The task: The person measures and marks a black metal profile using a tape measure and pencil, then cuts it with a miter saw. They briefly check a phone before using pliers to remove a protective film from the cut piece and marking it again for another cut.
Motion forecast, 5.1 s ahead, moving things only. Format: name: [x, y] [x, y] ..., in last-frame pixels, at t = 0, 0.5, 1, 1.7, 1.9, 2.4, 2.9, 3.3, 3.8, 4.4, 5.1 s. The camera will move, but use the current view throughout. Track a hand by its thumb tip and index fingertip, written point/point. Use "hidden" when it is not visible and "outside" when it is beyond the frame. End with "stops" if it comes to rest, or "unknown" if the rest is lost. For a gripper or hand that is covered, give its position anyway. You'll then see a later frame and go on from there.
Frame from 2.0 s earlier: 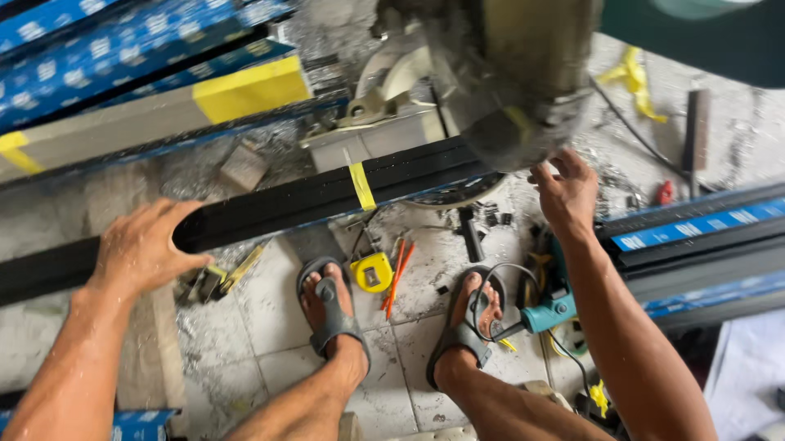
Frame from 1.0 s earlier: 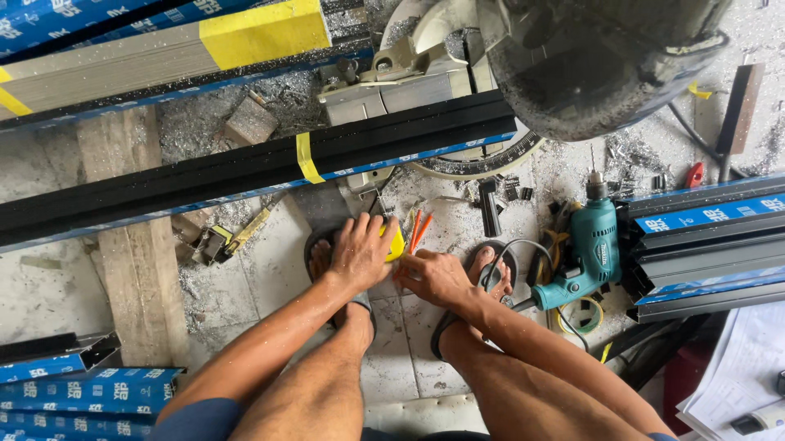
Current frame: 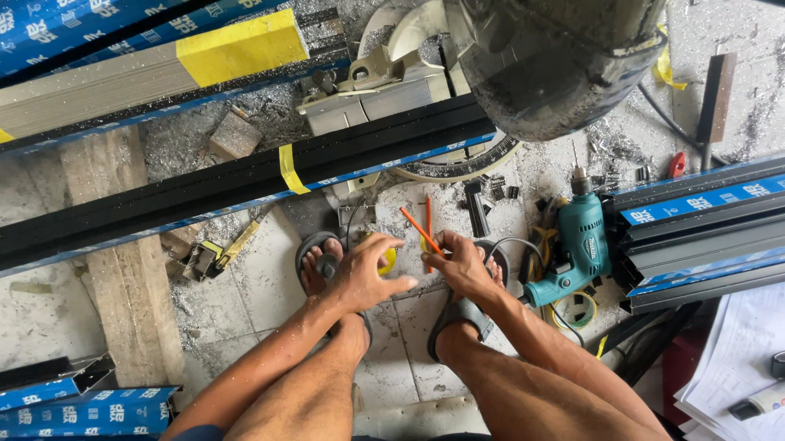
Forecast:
yellow tape measure: [385, 258] [374, 255] [373, 251] [372, 264] [372, 263] [401, 282] [365, 263] [339, 218] [320, 224] stops
orange pencil: [422, 233] [454, 226] [362, 264] [365, 280] [358, 283] [425, 259] [534, 171] [519, 159] [500, 143] [478, 125] [477, 126]
small scrap of yellow tape: [428, 245] [356, 227] [264, 245] [277, 229] stops
left hand: [415, 290]/[406, 251] [371, 244]/[364, 227] [253, 256]/[253, 229] [254, 244]/[247, 257] [283, 255]/[270, 225] [393, 237]/[427, 227] [416, 238]/[391, 215] [358, 178]/[343, 156] [334, 178]/[328, 170] stops
right hand: [428, 268]/[430, 262] [425, 267]/[423, 244] [389, 282]/[371, 229] [404, 280]/[376, 251] [381, 296]/[366, 246] [404, 309]/[397, 260] [476, 200]/[476, 190] [514, 136]/[506, 130] [491, 153]/[503, 134] [458, 139]/[449, 139] [459, 140]/[450, 140]

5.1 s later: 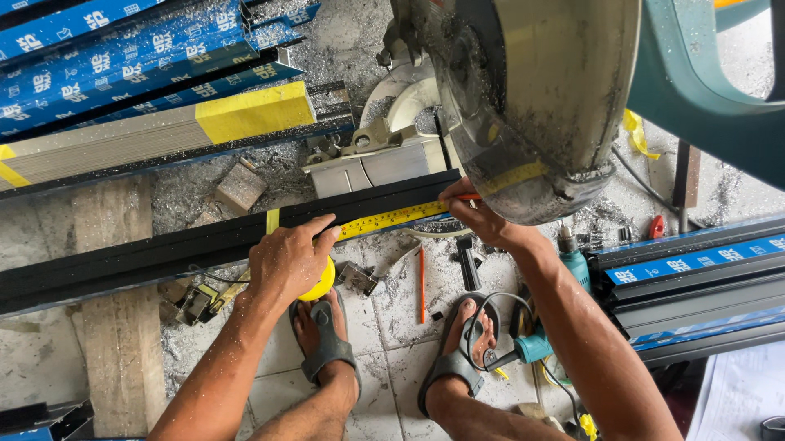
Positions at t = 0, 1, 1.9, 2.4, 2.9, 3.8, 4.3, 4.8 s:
black metal profile with blue film: [227, 243] [227, 243] [227, 243] [227, 243] [227, 240] [209, 213] [202, 214] [201, 212]
yellow tape measure: [318, 279] [317, 279] [315, 282] [377, 338] [374, 323] stops
orange pencil: [466, 198] [467, 198] [527, 222] [388, 356] [399, 341] stops
miter saw with teal handle: [534, 104] [534, 104] [534, 104] [534, 104] [534, 104] [520, 79] [539, 114] [524, 128]
left hand: [329, 234]/[330, 223] [328, 237]/[329, 226] [333, 241]/[331, 226] [397, 303]/[390, 299] [355, 272]/[342, 255] [338, 223]/[312, 158] stops
right hand: [450, 206]/[442, 206] [450, 208]/[440, 205] [458, 215]/[452, 219] [409, 333]/[392, 317] outside [699, 8]/outside [695, 191]/outside [644, 236]/[761, 102]

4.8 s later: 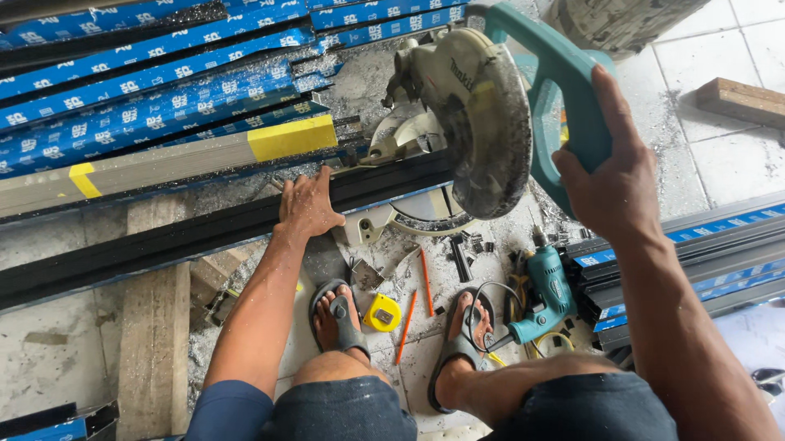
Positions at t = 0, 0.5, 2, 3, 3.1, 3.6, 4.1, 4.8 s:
right hand: [566, 163]/[601, 75] [563, 170]/[601, 92] [563, 173]/[601, 98] [559, 179]/[597, 112] [558, 180]/[596, 116] [556, 185]/[593, 125] [555, 186]/[592, 127] [561, 181]/[599, 111]

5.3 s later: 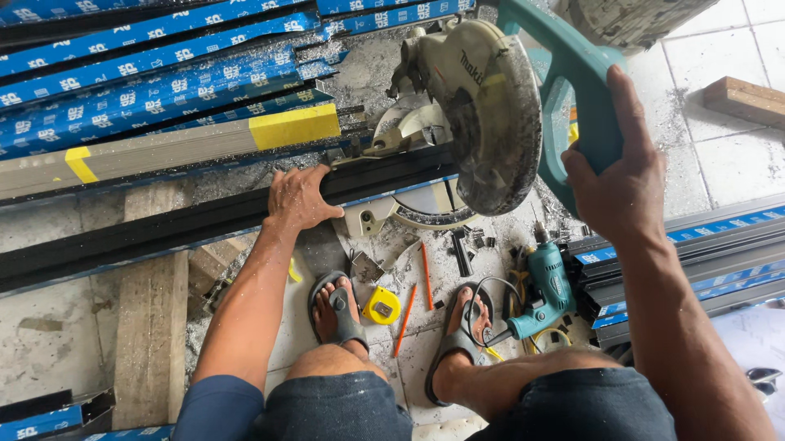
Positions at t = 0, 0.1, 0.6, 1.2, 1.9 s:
right hand: [577, 162]/[619, 78] [577, 163]/[618, 82] [571, 172]/[613, 99] [564, 180]/[606, 117] [562, 182]/[602, 120]

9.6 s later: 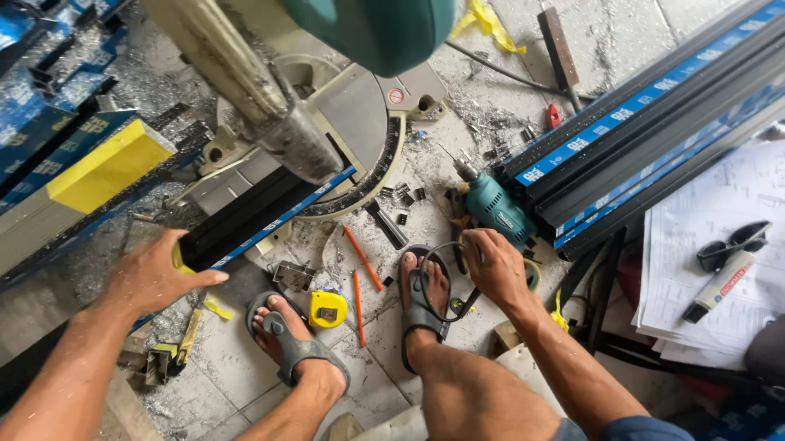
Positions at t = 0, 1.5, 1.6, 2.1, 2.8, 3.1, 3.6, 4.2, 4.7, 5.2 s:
black metal profile with blue film: [196, 249] [167, 323] [168, 322] [164, 333] [168, 327] [173, 330] [175, 337] [169, 329] stops
pliers with gray and yellow handles: [465, 240] [416, 244] [415, 245] [407, 240] [409, 240] [410, 219] [414, 233] [424, 253] [399, 240] [403, 240]
left hand: [224, 282]/[184, 238] [259, 298]/[233, 263] [259, 300]/[233, 263] [256, 305]/[242, 269] [254, 306]/[251, 268] [265, 292]/[239, 248] [271, 305]/[248, 257] [259, 296]/[244, 254] [267, 297]/[248, 256] [267, 300]/[249, 283]
right hand: [466, 253]/[466, 244] [420, 285]/[423, 266] [417, 286]/[420, 267] [411, 277]/[412, 266] [411, 268]/[410, 255] [412, 257]/[415, 244] [413, 270]/[419, 260] [428, 293]/[427, 280] [399, 278]/[405, 267] [408, 278]/[407, 271]

